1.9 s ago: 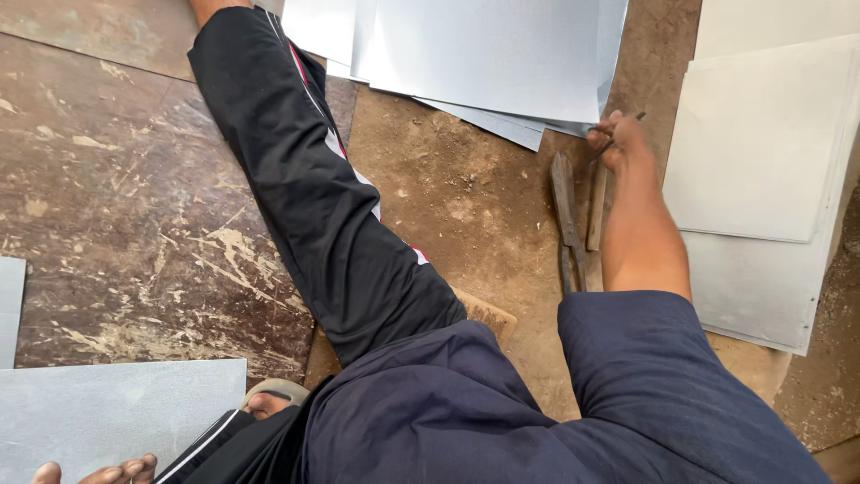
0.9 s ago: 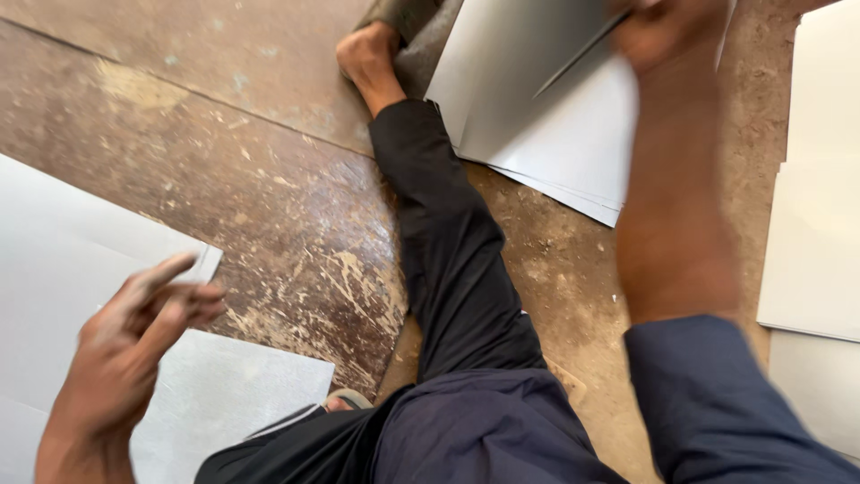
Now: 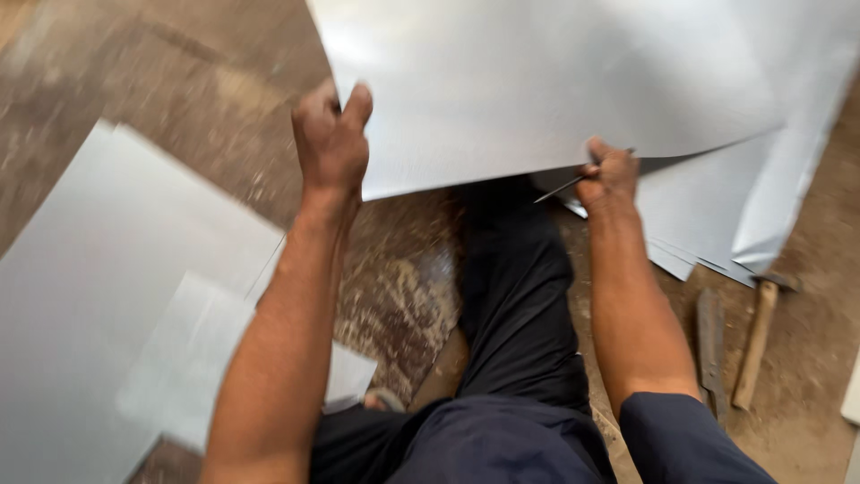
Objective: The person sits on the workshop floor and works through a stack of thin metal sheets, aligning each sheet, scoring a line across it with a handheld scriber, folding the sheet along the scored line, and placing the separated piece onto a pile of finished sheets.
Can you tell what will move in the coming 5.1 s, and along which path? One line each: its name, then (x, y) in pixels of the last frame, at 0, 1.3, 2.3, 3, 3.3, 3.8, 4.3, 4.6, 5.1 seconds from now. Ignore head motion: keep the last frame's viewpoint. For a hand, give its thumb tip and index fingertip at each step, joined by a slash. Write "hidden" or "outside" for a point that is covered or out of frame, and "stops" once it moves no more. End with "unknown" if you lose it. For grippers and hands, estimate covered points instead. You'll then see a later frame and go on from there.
long rectangular metal sheet: (537, 74) (277, 230) (244, 228) stops
small metal template sheet: (215, 363) (215, 363) outside (160, 359) (183, 362) (167, 403) (182, 411) (189, 413) (192, 406)
thin dark metal scriber: (578, 179) hidden hidden (351, 268) (336, 265) (326, 293) stops
left hand: (363, 89)/(359, 121) (217, 436)/(190, 450) outside (235, 430)/(209, 440) (252, 417)/(247, 424) (255, 464)/(241, 471) (267, 467)/(243, 475) (283, 461)/(241, 478) (285, 462)/(243, 478)
right hand: (597, 134)/(601, 139) (368, 339)/(387, 334) (382, 324)/(401, 320) (338, 281)/(349, 278) (326, 286)/(339, 275) (322, 315)/(334, 309) stops

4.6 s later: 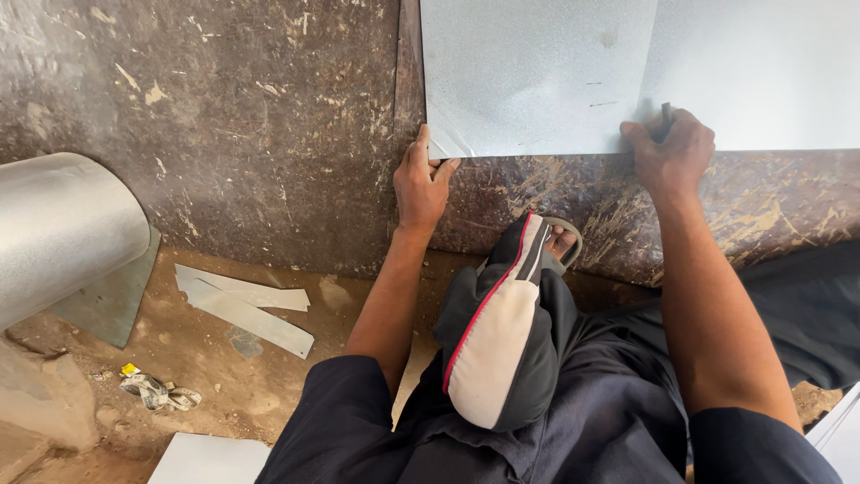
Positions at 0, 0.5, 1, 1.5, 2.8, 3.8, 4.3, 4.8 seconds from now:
small metal template sheet: (535, 60) (536, 52) outside outside outside stops
thin dark metal scriber: (665, 120) (665, 120) (669, 113) (675, 115) (639, 121) outside (663, 75) (644, 146)
left hand: (456, 161)/(424, 125) (451, 160)/(422, 125) (448, 142)/(425, 120) (440, 138)/(425, 119) (612, 51)/outside (614, 48)/outside (610, 59)/outside (600, 113)/(603, 21)
right hand: (631, 124)/(651, 135) (628, 124)/(646, 130) (632, 112)/(650, 125) (640, 115)/(654, 132) (615, 122)/(627, 140) outside (660, 43)/(645, 84) (636, 135)/(629, 159)

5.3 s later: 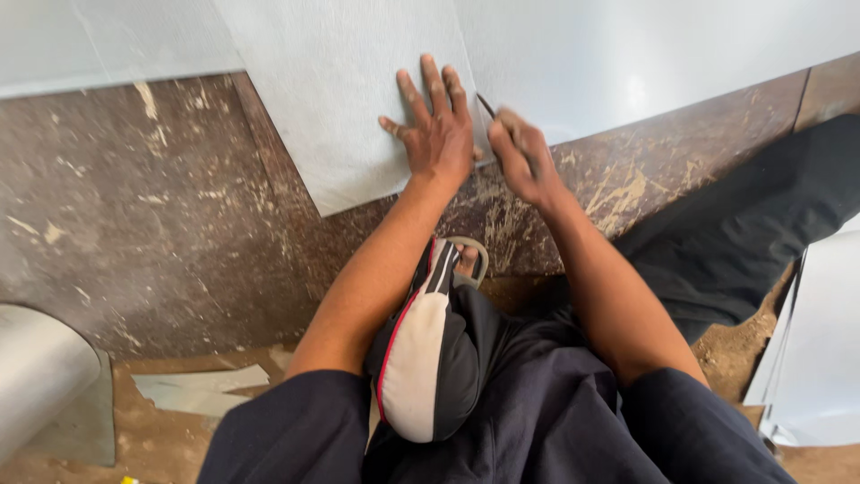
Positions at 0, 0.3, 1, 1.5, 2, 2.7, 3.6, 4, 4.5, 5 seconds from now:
long rectangular metal sheet: (564, 60) (564, 60) outside outside (264, 65) (274, 123) (404, 75) stops
small metal template sheet: (363, 81) (363, 81) (345, 19) (442, 33) (416, 33) (410, 83) (406, 82) (392, 5) stops
thin dark metal scriber: (505, 129) (529, 206) (504, 118) (599, 134) (572, 125) (543, 113) (551, 116) (554, 113) stops
left hand: (480, 151)/(446, 67) (482, 150)/(448, 62) (327, 161)/(293, 155) (303, 137)/(306, 152) (166, 186)/(131, 186) (361, 161)/(313, 97) (363, 163)/(312, 92) (357, 161)/(320, 92) stops
right hand: (499, 123)/(501, 148) (510, 189)/(515, 203) (485, 123)/(488, 112) (564, 140)/(569, 136) (544, 129)/(554, 122) (531, 129)/(539, 116) (534, 128)/(545, 118) (536, 123)/(550, 114) stops

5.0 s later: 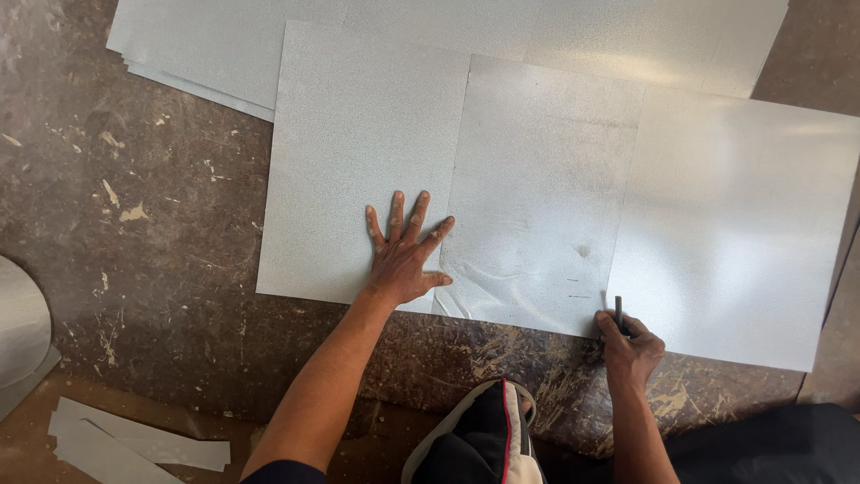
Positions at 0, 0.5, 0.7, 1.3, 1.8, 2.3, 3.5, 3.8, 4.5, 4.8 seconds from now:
small metal template sheet: (537, 195) (531, 238) (527, 250) (529, 209) stops
thin dark metal scriber: (619, 316) (619, 321) (620, 321) (620, 323) (589, 311) (663, 312) (681, 114) (632, 292) (618, 330) (620, 315)
left hand: (450, 283)/(453, 224) (448, 290)/(453, 230) (451, 287)/(453, 230) (446, 296)/(452, 233) (539, 262)/(548, 212) (582, 275)/(590, 192) (582, 278)/(593, 198) (577, 282)/(587, 202) (572, 335)/(575, 257) (571, 339)/(574, 260)
right hand: (601, 316)/(610, 317) (603, 322)/(607, 319) (603, 323)/(606, 318) (603, 321)/(610, 326) (579, 313)/(591, 322) (668, 288)/(637, 308) (668, 98)/(653, 127) (627, 274)/(619, 297) (621, 316)/(609, 336) (619, 313)/(608, 334)

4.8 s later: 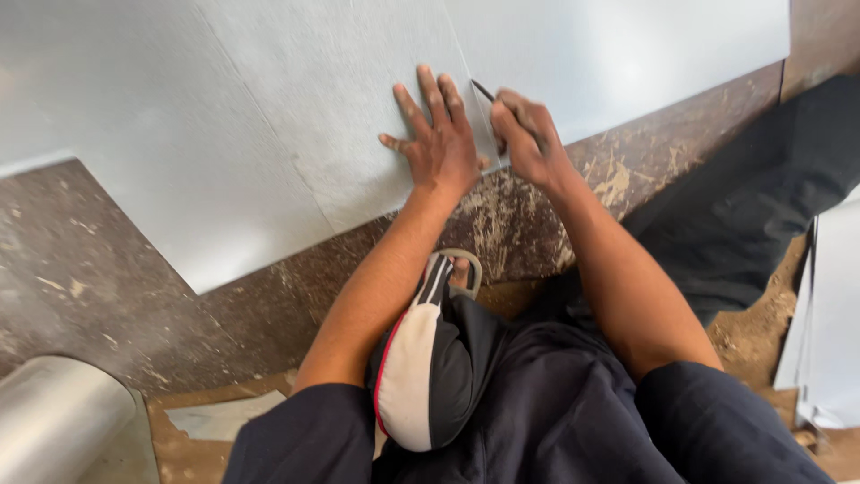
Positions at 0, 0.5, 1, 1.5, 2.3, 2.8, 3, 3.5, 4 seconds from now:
long rectangular metal sheet: (383, 87) (383, 87) (383, 87) (335, 53) (262, 140) (241, 97) stops
small metal template sheet: (356, 87) (356, 87) (341, 46) (484, 29) (411, 91) (405, 119) (406, 120) (406, 119) (376, 31)
thin dark metal scriber: (507, 113) (540, 154) (499, 116) (625, 156) (559, 119) (543, 123) (544, 123) stops
left hand: (489, 164)/(440, 79) (466, 143)/(433, 77) (367, 194)/(329, 162) (368, 111)/(323, 67) (361, 192)/(309, 139) (359, 192)/(321, 146) (359, 192)/(321, 146) (361, 189)/(321, 144) (355, 194)/(321, 137)
right hand: (503, 112)/(506, 142) (527, 148)/(516, 150) (480, 123)/(491, 127) (592, 147)/(593, 151) (535, 129)/(542, 119) (527, 132)/(530, 122) (527, 135)/(530, 126) (526, 135)/(532, 124) (528, 126)/(540, 115)

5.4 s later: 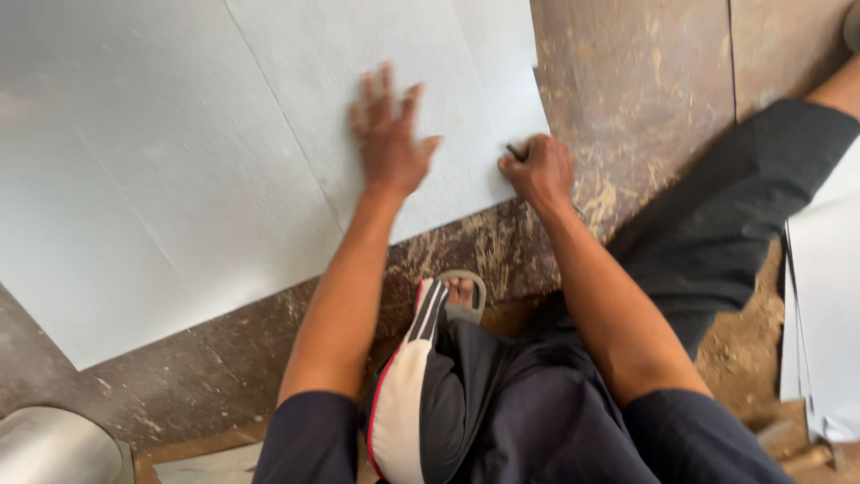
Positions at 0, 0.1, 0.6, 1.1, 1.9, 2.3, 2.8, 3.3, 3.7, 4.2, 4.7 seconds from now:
long rectangular metal sheet: (249, 141) (249, 141) (249, 141) (249, 141) (249, 141) (249, 141) (249, 141) (249, 141) (254, 118) (248, 89) outside
small metal template sheet: (383, 101) (383, 101) (383, 101) (383, 101) (383, 101) (383, 101) (383, 101) (383, 101) (377, 82) (388, 50) outside
thin dark metal scriber: (517, 155) (517, 155) (530, 118) outside (521, 143) (520, 162) (518, 139) (615, 168) (585, 198) (585, 170) (569, 11)
left hand: (432, 142)/(410, 87) (463, 123)/(434, 44) (472, 126)/(431, 32) (471, 126)/(430, 33) (473, 133)/(434, 42) (486, 169)/(452, 97) (500, 196)/(465, 123) (491, 184)/(465, 119) (377, 222)/(332, 193) (364, 181)/(325, 146) (329, 58)/(279, 2)
right hand: (504, 160)/(521, 162) (501, 161)/(516, 160) (524, 92)/(512, 121) outside (510, 140)/(514, 164) (509, 156)/(517, 182) (509, 137)/(513, 161) (607, 166)/(589, 145) (558, 137)/(559, 149) (553, 147)/(558, 158) outside/(552, 3)

